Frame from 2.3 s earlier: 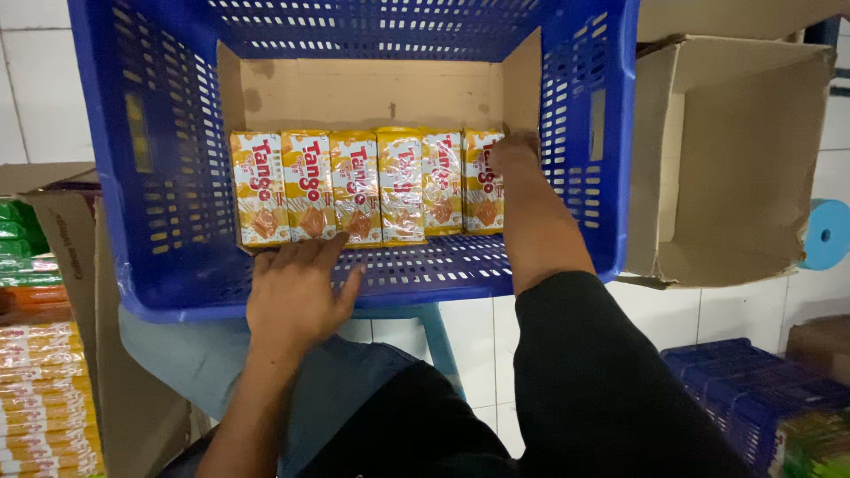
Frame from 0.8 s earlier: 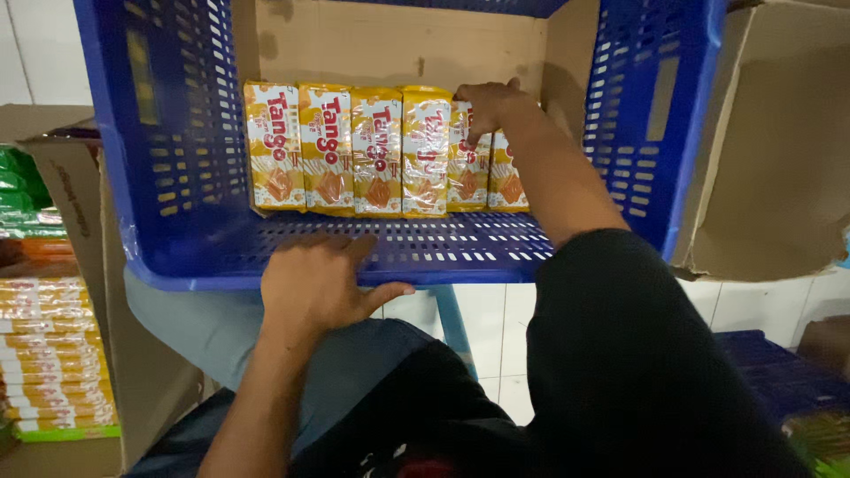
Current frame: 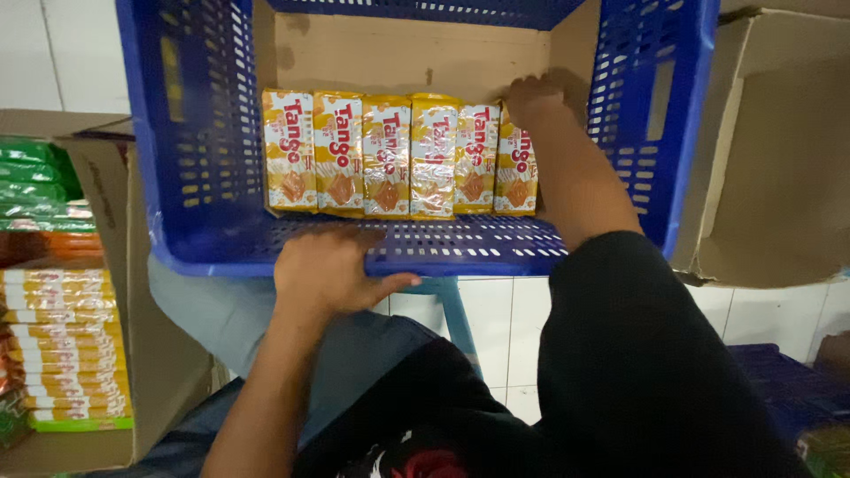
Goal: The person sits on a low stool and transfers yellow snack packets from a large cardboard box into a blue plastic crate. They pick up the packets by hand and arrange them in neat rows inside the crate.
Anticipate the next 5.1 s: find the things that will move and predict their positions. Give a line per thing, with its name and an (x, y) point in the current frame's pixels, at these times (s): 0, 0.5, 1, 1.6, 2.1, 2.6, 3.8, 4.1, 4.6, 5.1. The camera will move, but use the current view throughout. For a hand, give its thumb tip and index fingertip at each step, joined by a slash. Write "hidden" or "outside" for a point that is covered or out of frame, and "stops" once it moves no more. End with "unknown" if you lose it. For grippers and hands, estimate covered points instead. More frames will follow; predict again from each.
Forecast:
yellow Tango wafer packet: hidden hidden hidden outside outside outside (31, 432) (35, 433) outside outside
left hand: (415, 280)/(375, 246) (342, 336)/(322, 297) (93, 435)/(76, 423) (106, 434)/(66, 402) (72, 430)/(77, 413) (83, 430)/(88, 410) (113, 422)/(109, 393) (98, 414)/(94, 397) outside outside
right hand: (515, 101)/(518, 91) (251, 153)/(157, 137) (104, 370)/(86, 363) (114, 362)/(99, 354) (115, 360)/(102, 352) (109, 366)/(96, 357) (105, 365)/(95, 355) (105, 364)/(94, 356) (76, 374)/(40, 374) (9, 382)/outside

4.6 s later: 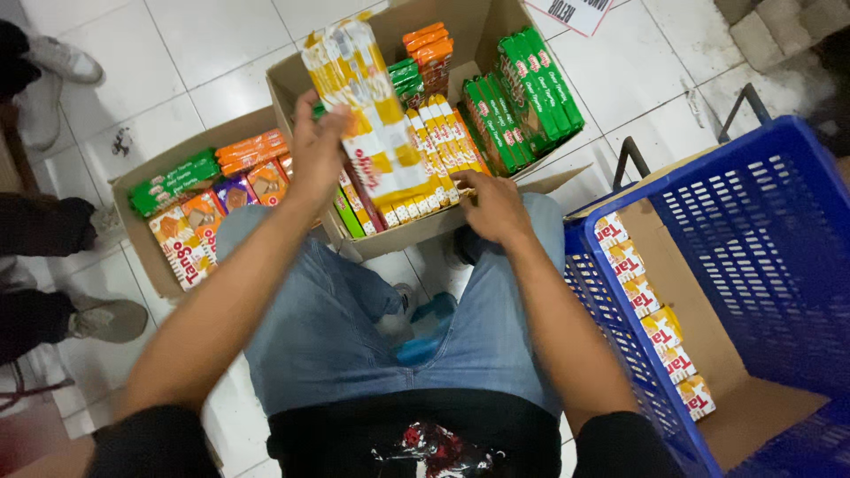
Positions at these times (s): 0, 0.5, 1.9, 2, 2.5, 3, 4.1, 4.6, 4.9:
yellow Tango wafer packet: (365, 113) (606, 197) (687, 386) (673, 387) (654, 295) (683, 380) stops
left hand: (343, 109)/(330, 90) (561, 203)/(580, 223) (639, 277)/(648, 268) (637, 278)/(644, 268) (593, 229)/(596, 217) (640, 284)/(648, 276) (389, 222)/(386, 196) (366, 206)/(377, 187) (375, 212)/(379, 186)
right hand: (462, 200)/(451, 178) (622, 219)/(614, 179) (688, 388)/(706, 390) (672, 391)/(690, 396) (651, 305)/(667, 296) (738, 412)/(731, 412) (449, 213)/(441, 202) stops

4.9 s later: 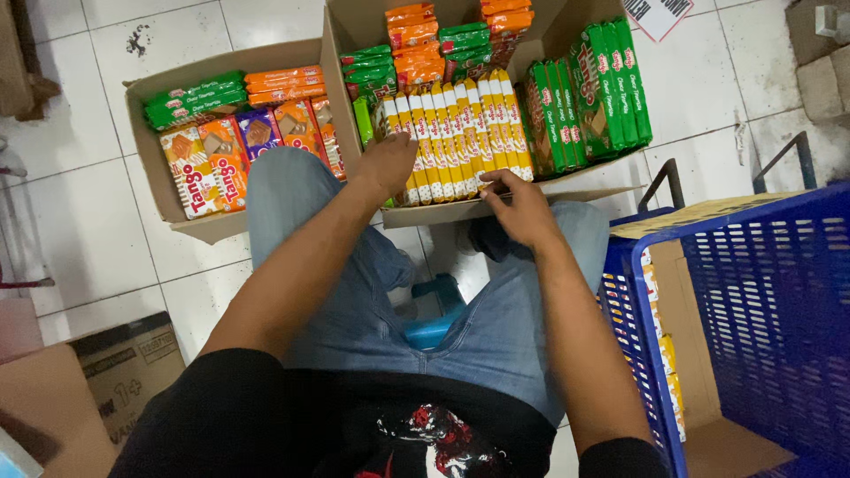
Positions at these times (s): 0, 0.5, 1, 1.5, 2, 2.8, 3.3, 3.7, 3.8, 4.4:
yellow Tango wafer packet: (393, 126) (407, 143) (409, 135) (508, 191) (509, 214) outside (683, 466) (654, 459) (650, 457) (636, 455)
left hand: (402, 177)/(412, 149) (395, 163)/(395, 165) (412, 160)/(425, 151) (471, 189)/(478, 177) (493, 186)/(481, 173) (674, 389)/(699, 380) (678, 382)/(691, 375) (668, 378)/(690, 380) (665, 377)/(688, 379) (672, 386)/(685, 389)
right hand: (484, 194)/(481, 180) (485, 194)/(482, 179) (489, 188)/(486, 174) (548, 160)/(517, 173) (532, 228)/(525, 197) outside (716, 441)/(743, 467) (680, 447)/(722, 466) (679, 447)/(705, 458) (665, 452)/(673, 456)

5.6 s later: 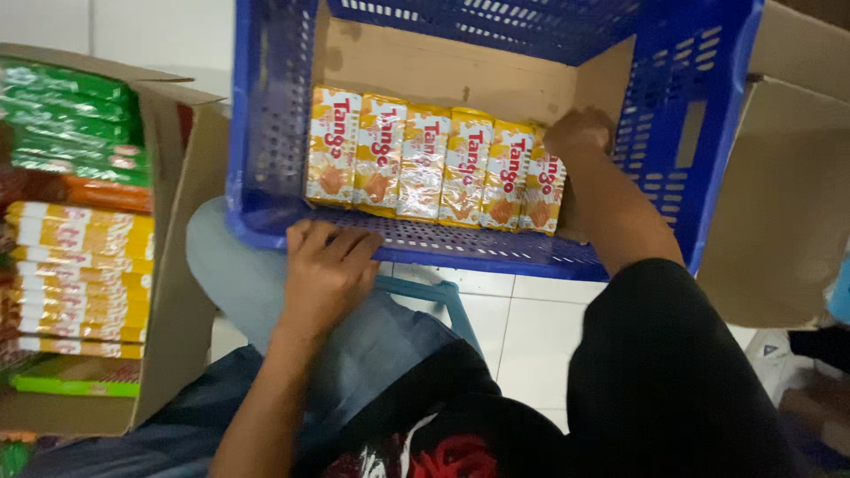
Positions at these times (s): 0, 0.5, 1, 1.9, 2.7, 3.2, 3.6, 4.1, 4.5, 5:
yellow Tango wafer packet: (543, 183) (545, 155) stops
yellow Tango wafer packet: hidden hidden hidden outside outside outside outside (25, 388) (48, 363) outside
left hand: (368, 245)/(378, 242) (263, 342)/(280, 327) (66, 357)/(46, 332) (115, 363)/(75, 341) (127, 356)/(81, 329) (128, 355)/(82, 328) (96, 369)/(45, 355) (73, 372)/(49, 372) (86, 354)/(76, 347) outside
right hand: (545, 127)/(576, 123) (388, 120)/(382, 96) (284, 17)/outside (112, 331)/(109, 320) (119, 328)/(103, 309) (121, 327)/(110, 303) (124, 327)/(108, 296) (124, 326)/(112, 297) (124, 325)/(116, 296) (32, 354)/outside

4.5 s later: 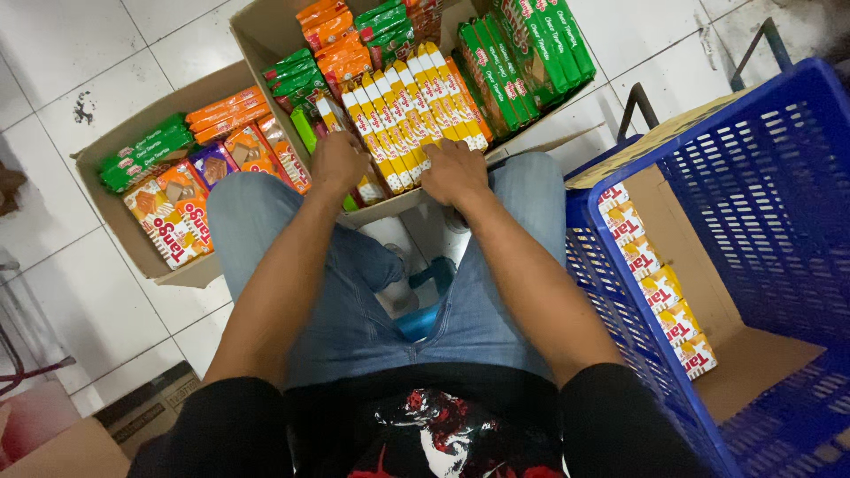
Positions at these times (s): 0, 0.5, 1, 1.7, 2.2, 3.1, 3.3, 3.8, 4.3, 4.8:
yellow Tango wafer packet: (343, 138) (350, 98) (450, 150) outside (626, 217) (588, 204) (586, 205) (621, 203) stops
left hand: (363, 157)/(359, 147) (346, 135)/(317, 88) (428, 154)/(434, 171) (770, 308)/(849, 289) (656, 185)/(677, 154) (653, 181)/(673, 152) (655, 183)/(673, 155) (547, 160)/(545, 133) (396, 185)/(379, 142) (380, 174)/(344, 134)
right hand: (426, 172)/(428, 151) (423, 141)/(418, 113) (536, 157)/(500, 122) (814, 245)/(822, 224) (629, 211)/(642, 215) (590, 227)/(608, 218) (575, 241)/(583, 235) (715, 115)/(755, 91) (406, 181)/(411, 175) (404, 182)/(409, 176)

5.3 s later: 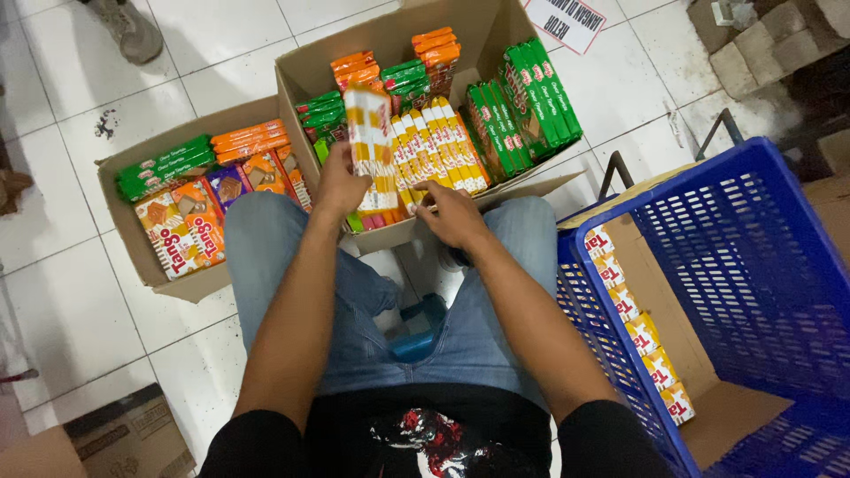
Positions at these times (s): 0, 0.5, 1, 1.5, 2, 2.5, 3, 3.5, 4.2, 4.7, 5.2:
yellow Tango wafer packet: (372, 153) (430, 168) (455, 133) (454, 168) (455, 175) (461, 182) (454, 210) (441, 218) (383, 176) (386, 153) (414, 142)
left hand: (369, 179)/(358, 149) (398, 156)/(413, 148) (457, 184)/(446, 157) (438, 174)/(406, 125) (447, 223)/(439, 172) (449, 239)/(453, 211) (440, 262)/(450, 238) (436, 178)/(432, 179) (330, 136)/(341, 133) (312, 135)/(321, 131) (338, 121)/(339, 128)
right hand: (417, 209)/(415, 189) (452, 181)/(451, 157) (453, 199)/(451, 160) (463, 169)/(461, 155) (466, 169)/(473, 154) (478, 166)/(491, 144) (497, 156)/(490, 153) (461, 169)/(453, 169) (428, 229)/(427, 191) (451, 184)/(458, 177) (487, 178)/(490, 155)

